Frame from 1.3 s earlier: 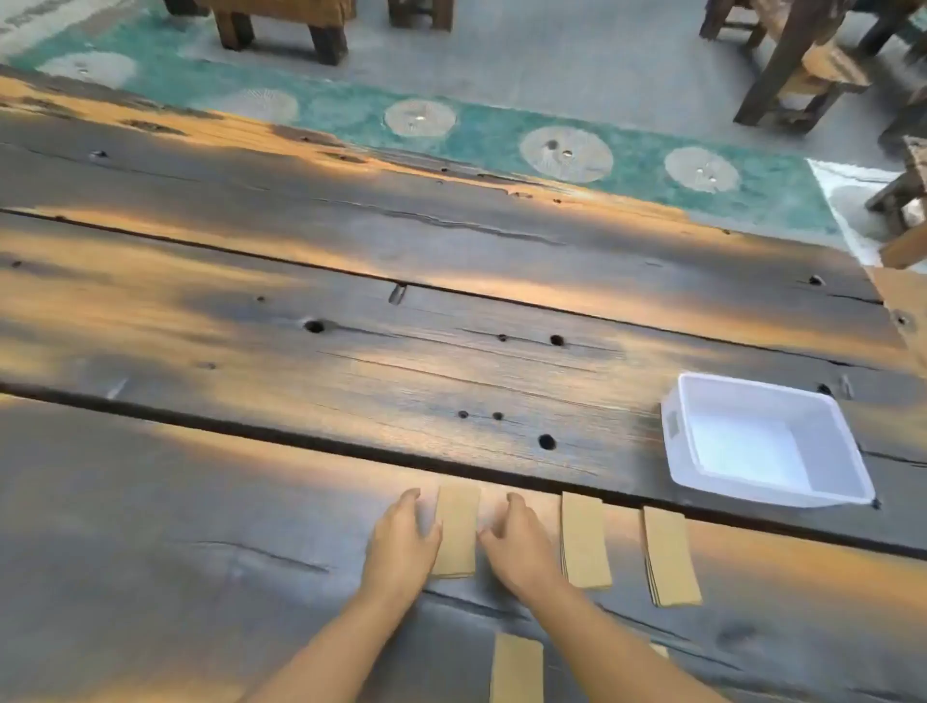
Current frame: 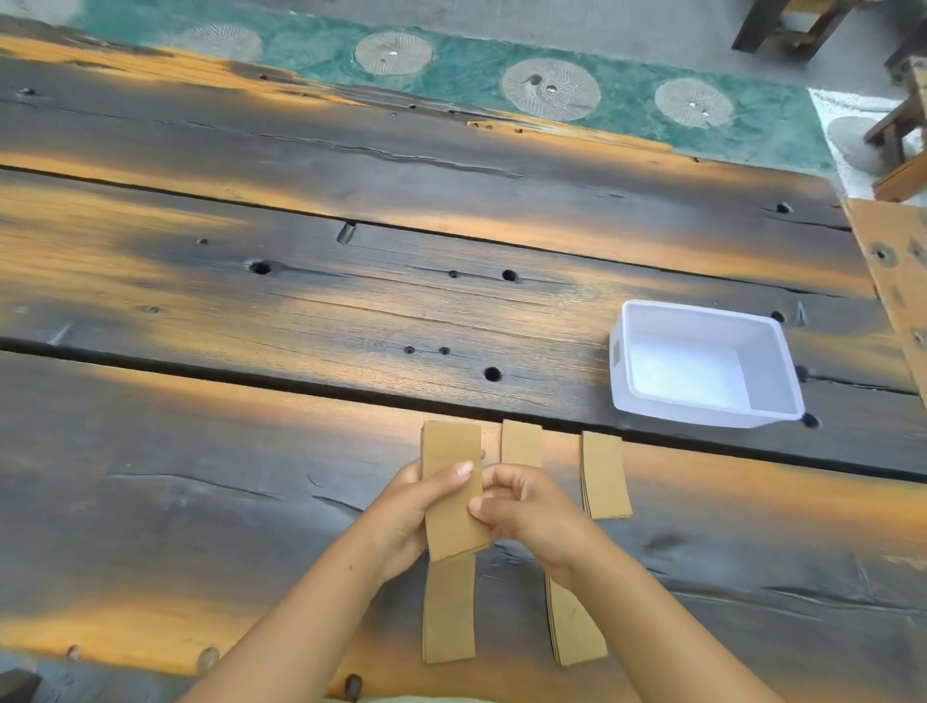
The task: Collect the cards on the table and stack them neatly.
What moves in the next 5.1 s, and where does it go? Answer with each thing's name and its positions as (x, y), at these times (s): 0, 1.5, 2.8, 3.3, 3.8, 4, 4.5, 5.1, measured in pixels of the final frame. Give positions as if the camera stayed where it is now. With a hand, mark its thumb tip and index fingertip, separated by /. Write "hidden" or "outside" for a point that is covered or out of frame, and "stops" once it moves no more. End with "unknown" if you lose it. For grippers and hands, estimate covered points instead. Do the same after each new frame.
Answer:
brown cardboard card stack: (455, 490) (478, 462) (547, 515) (575, 516) (562, 478) (577, 472) (564, 474) (521, 595)
brown cardboard cards: (605, 475) (605, 475) (605, 475) (605, 475) (611, 476) (607, 477) (607, 481) (543, 588)
left hand: (473, 469)/(481, 460) (492, 456)/(496, 447) (579, 506)/(575, 492) (608, 528)/(602, 504) (579, 481)/(579, 466) (596, 475)/(594, 460) (585, 474)/(585, 460) (555, 570)/(548, 555)
right hand: (471, 506)/(462, 498) (538, 460)/(542, 450) (559, 495)/(557, 483) (609, 499)/(587, 443) (636, 476)/(631, 458) (631, 474)/(630, 463) (619, 480)/(626, 474) (552, 577)/(543, 572)

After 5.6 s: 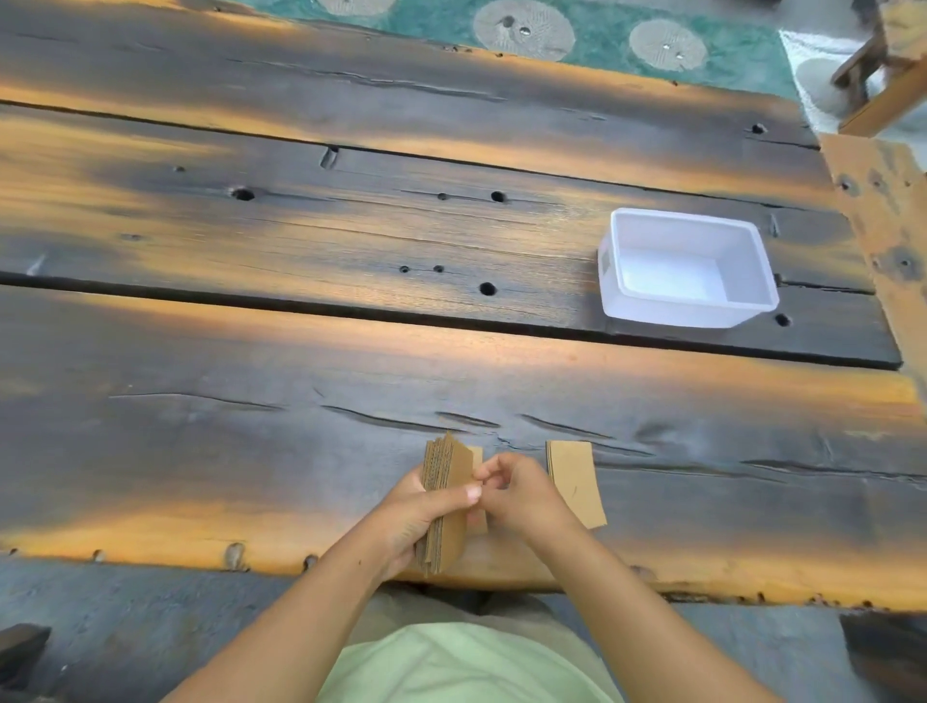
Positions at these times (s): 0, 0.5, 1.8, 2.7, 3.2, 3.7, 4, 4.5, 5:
brown cardboard card stack: (446, 502) (413, 504) (424, 460) (524, 491) (548, 507) (566, 510) (590, 502) (632, 462) (658, 530)
brown cardboard cards: (477, 478) (462, 491) hidden hidden hidden hidden hidden hidden hidden
brown cardboard cards: (577, 483) (577, 483) (577, 483) (575, 481) (573, 487) (618, 479) (612, 462) hidden hidden
left hand: (480, 496)/(477, 479) (432, 499)/(431, 481) (442, 449)/(452, 434) (553, 471)/(535, 469) (567, 481)/(562, 489) (589, 484)/(574, 484) (614, 470)/(616, 468) (680, 445)/(652, 432) (717, 547)/(717, 541)
right hand: (469, 491)/(476, 484) (476, 499)/(494, 482) (452, 458)/(443, 451) (601, 483)/(615, 479) (596, 485)/(601, 483) (646, 485)/(649, 485) (645, 466)/(640, 467) (655, 450)/(655, 439) (686, 551)/(679, 467)

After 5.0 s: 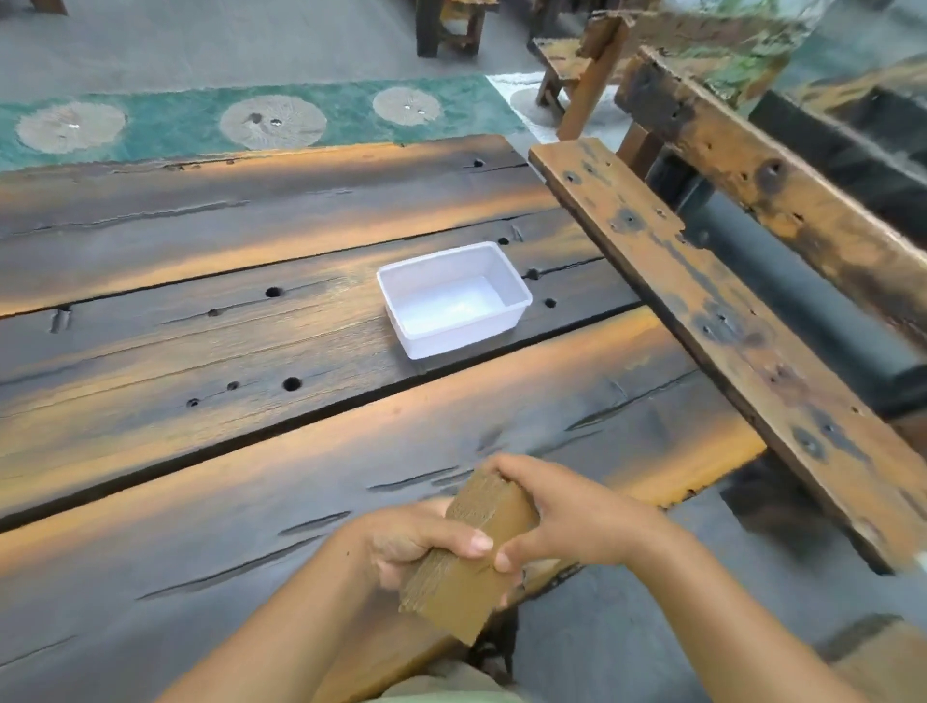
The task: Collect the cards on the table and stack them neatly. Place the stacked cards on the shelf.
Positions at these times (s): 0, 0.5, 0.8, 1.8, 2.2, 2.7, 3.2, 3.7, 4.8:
brown cardboard card stack: (469, 557) (678, 603) outside hidden hidden hidden hidden hidden hidden
left hand: (505, 551)/(525, 537) (726, 516)/(702, 590) outside unknown
right hand: (493, 564)/(472, 489) (706, 634)/(726, 591) outside unknown

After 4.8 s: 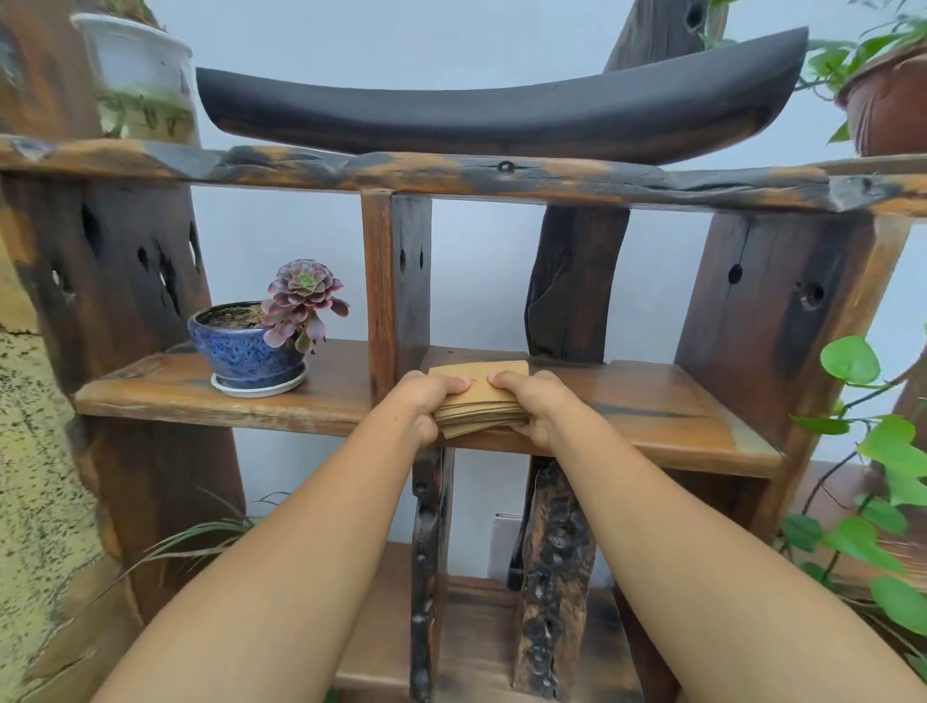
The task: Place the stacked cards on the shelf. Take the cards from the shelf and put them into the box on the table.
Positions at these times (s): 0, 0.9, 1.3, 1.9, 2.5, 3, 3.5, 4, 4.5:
brown cardboard card stack: (479, 397) outside outside hidden hidden hidden hidden hidden hidden
left hand: (475, 386)/(460, 386) outside/(330, 667) outside unknown
right hand: (484, 375)/(505, 380) outside/(397, 667) outside unknown

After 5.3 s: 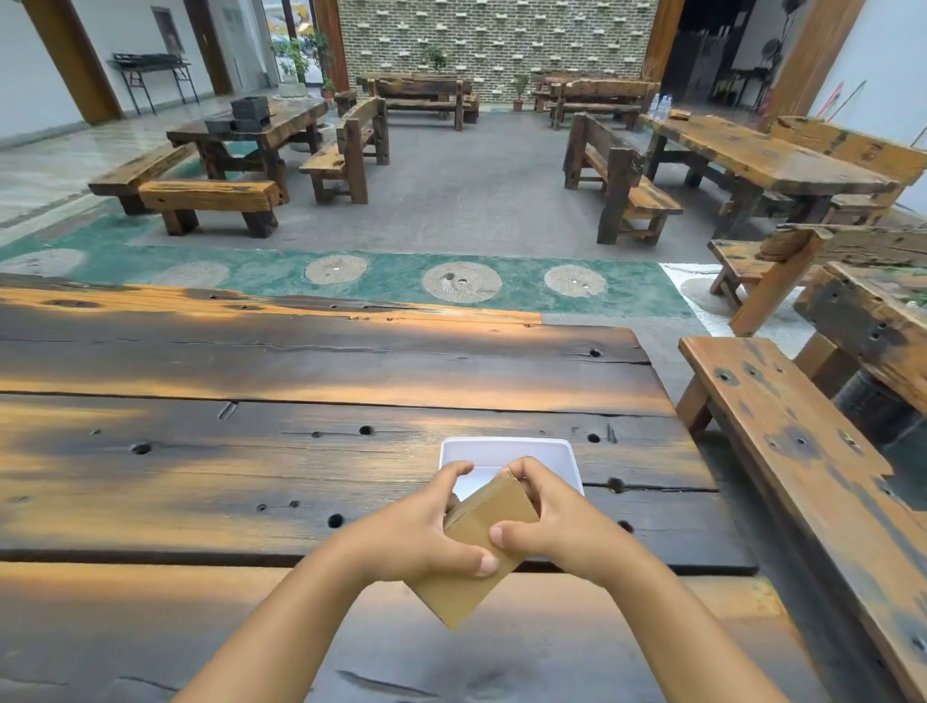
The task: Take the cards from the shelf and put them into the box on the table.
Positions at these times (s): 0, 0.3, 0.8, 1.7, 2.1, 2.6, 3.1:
brown cardboard card stack: (472, 548) (500, 507) (479, 530) (506, 471) (503, 467) stops
left hand: (494, 559)/(480, 457) (479, 507)/(449, 459) (454, 511)/(437, 471) (482, 481)/(482, 473) (484, 472)/(485, 462) (480, 470)/(483, 468) (480, 463)/(484, 474)
right hand: (494, 536)/(497, 497) (524, 505)/(527, 469) (499, 527)/(496, 492) (518, 467)/(521, 463) (514, 467)/(521, 463) (508, 466)/(516, 467) (509, 462)/(509, 471)

